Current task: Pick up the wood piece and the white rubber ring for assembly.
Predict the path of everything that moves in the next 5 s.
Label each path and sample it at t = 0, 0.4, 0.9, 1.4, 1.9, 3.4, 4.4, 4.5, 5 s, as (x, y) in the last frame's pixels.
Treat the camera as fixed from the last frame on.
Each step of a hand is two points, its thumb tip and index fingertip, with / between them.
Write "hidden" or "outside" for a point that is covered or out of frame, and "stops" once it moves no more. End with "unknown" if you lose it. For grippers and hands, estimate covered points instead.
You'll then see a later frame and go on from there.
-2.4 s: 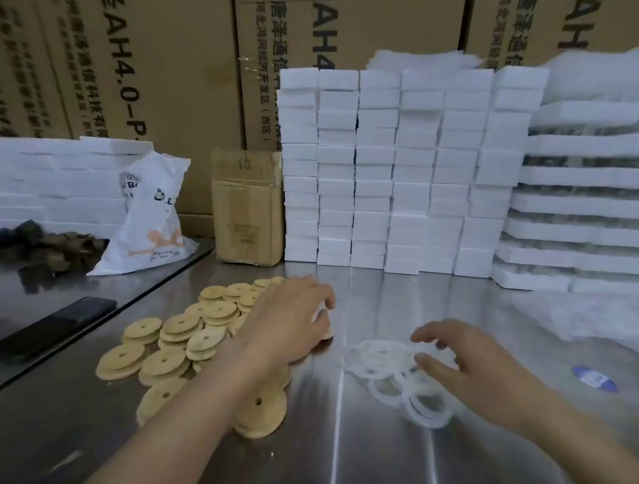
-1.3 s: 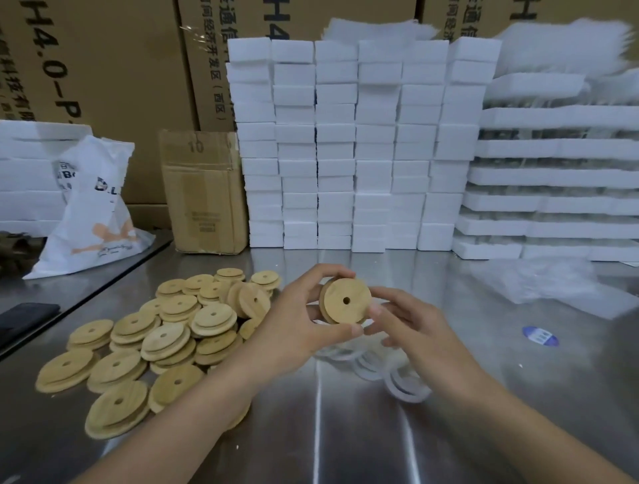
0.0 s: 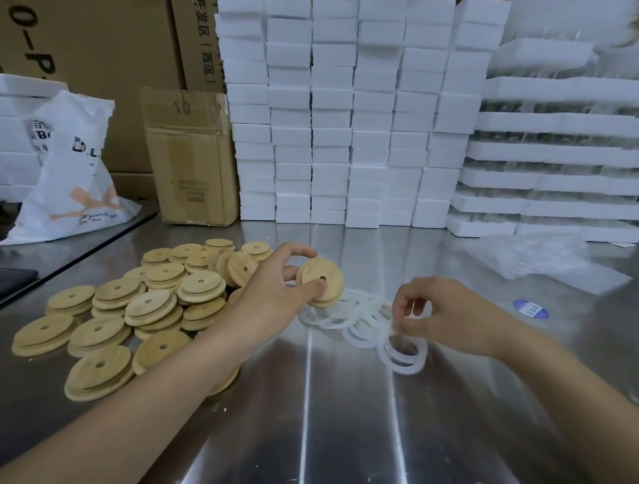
round wooden lid with hole: (321, 281) (324, 287) (333, 281) (352, 269) (347, 280) (353, 287) (347, 281) (346, 281) (345, 275)
white rubber ring: (402, 351) (402, 352) (405, 358) (367, 256) (361, 279) (354, 288) (349, 284) (349, 284) (346, 273)
left hand: (322, 282)/(318, 252) (322, 284)/(331, 276) (331, 281)/(334, 252) (356, 264)/(351, 244) (335, 275)/(343, 257) (346, 274)/(351, 257) (341, 277)/(344, 262) (341, 277)/(342, 264) (335, 267)/(334, 256)
right hand: (397, 325)/(400, 324) (391, 337)/(392, 330) (408, 342)/(410, 336) (375, 240)/(378, 235) (372, 267)/(372, 255) (365, 262)/(360, 264) (366, 265)/(362, 269) stops

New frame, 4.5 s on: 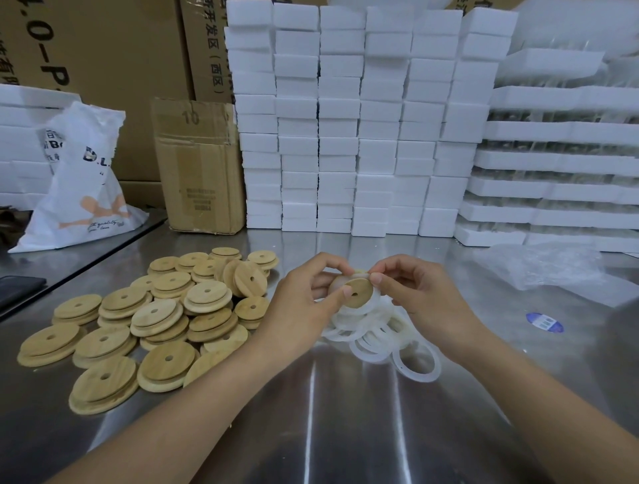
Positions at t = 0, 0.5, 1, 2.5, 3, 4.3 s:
round wooden lid with hole: (354, 292) (353, 286) (350, 281) (340, 268) (339, 266) (332, 276)
white rubber ring: (357, 295) (355, 284) (351, 280) (341, 269) (340, 268) (333, 278)
left hand: (349, 288)/(350, 275) (343, 277)/(342, 267) (341, 275)/(336, 263) (327, 262)/(318, 252) (325, 263)/(317, 249) (329, 264)/(335, 266)
right hand: (374, 278)/(372, 281) (376, 276)/(375, 280) (368, 287)/(373, 284) (356, 283)/(353, 294) (351, 279)/(349, 295) (353, 287)/(352, 297)

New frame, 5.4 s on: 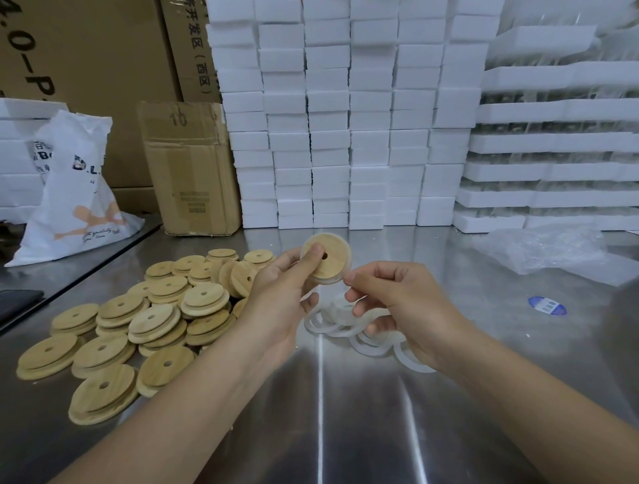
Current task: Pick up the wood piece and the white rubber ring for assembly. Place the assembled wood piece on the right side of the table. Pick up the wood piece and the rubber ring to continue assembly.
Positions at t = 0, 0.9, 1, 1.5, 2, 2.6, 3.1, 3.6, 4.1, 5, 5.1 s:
round wooden lid with hole: (326, 257) (341, 260) (344, 259) (395, 277) hidden hidden (425, 229) stops
white rubber ring: (326, 258) (341, 258) (344, 257) hidden hidden hidden hidden hidden hidden hidden hidden
left hand: (319, 247)/(322, 251) (342, 273)/(333, 255) (343, 271)/(335, 254) (337, 289)/(342, 282) unknown
right hand: (345, 275)/(346, 287) (358, 263)/(367, 247) (353, 265)/(358, 248) (404, 267)/(411, 259) unknown

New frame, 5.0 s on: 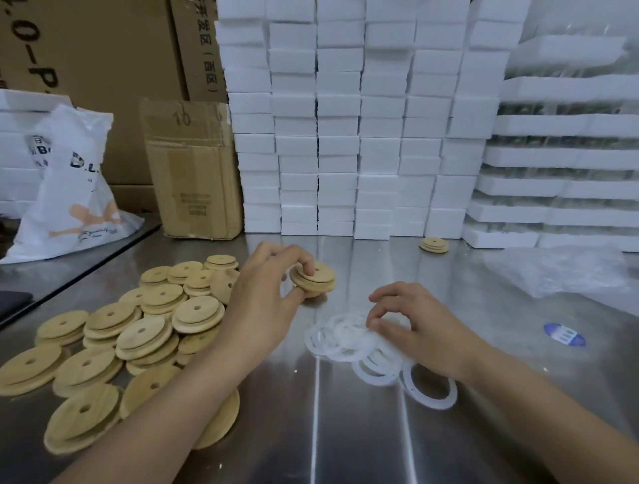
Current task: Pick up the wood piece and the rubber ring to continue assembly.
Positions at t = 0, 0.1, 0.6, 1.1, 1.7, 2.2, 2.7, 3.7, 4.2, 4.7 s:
round wooden lid with hole: (313, 276) (312, 274) (325, 280) (359, 299) (371, 307) (372, 303) (368, 302) stops
white rubber ring: hidden hidden (401, 269) (389, 276) (371, 302) (373, 305) (372, 303) (372, 312) (372, 311) (371, 303)
left hand: (302, 289)/(312, 276) (306, 285)/(309, 272) (321, 262)/(322, 256) (351, 299)/(353, 287) (354, 277)/(372, 290) (367, 301)/(364, 274) (361, 298)/(363, 274) (359, 289)/(366, 279) (365, 299)/(368, 281) (361, 294)/(363, 280)
right hand: (372, 321)/(367, 327) (375, 306)/(369, 315) (410, 256)/(404, 259) (403, 269)/(396, 265) (384, 288)/(385, 289) (390, 284)/(390, 287) (393, 282)/(389, 291) (389, 289)/(389, 297) (392, 292)/(390, 297) (396, 294)/(392, 298)

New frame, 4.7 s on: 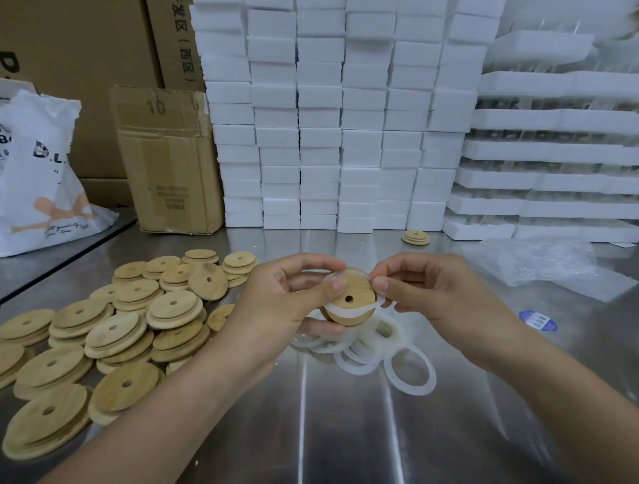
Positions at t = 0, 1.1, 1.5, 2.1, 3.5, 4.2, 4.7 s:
round wooden lid with hole: (348, 297) (339, 287) (335, 287) (340, 277) (344, 294) (338, 287) (332, 281)
white rubber ring: (351, 293) (342, 286) (337, 287) (341, 275) (345, 290) (338, 287) (332, 282)
left hand: (341, 284)/(343, 270) (331, 272)/(331, 265) (326, 271)/(327, 264) (326, 268)/(327, 261) (338, 290)/(343, 264) (334, 284)/(336, 264) (326, 276)/(325, 256)
right hand: (376, 284)/(373, 288) (368, 304)/(379, 282) (356, 303)/(380, 287) (355, 290)/(358, 301) (365, 289)/(371, 298) (360, 301)/(363, 305) (347, 309)/(349, 318)

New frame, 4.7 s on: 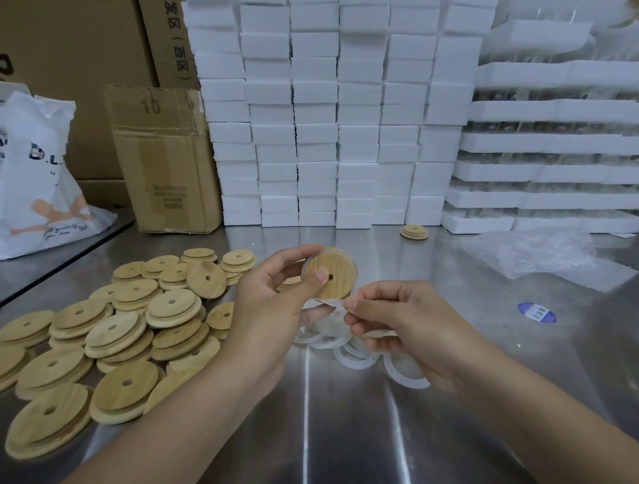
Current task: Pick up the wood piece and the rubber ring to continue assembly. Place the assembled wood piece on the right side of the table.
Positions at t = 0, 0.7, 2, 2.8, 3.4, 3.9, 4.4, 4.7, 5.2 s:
round wooden lid with hole: (329, 276) (329, 285) (319, 274) (328, 278) (339, 273) (345, 271) (435, 283) (423, 282) (395, 260)
white rubber ring: (329, 277) (330, 287) (320, 276) (330, 278) (339, 273) (345, 271) hidden hidden hidden
left hand: (324, 271)/(322, 252) (345, 289)/(344, 277) (323, 263)/(331, 268) (328, 270)/(326, 261) (340, 291)/(330, 267) (337, 272)/(333, 266) (329, 289)/(334, 283) (328, 294)/(335, 291) (318, 305)/(329, 303)
right hand: (345, 304)/(347, 314) (348, 305)/(349, 318) (347, 294)/(342, 306) (362, 275)/(360, 285) (362, 284)/(364, 272) (356, 277)/(360, 255) (441, 274)/(450, 265) (426, 297)/(435, 276) (396, 293)/(404, 296)

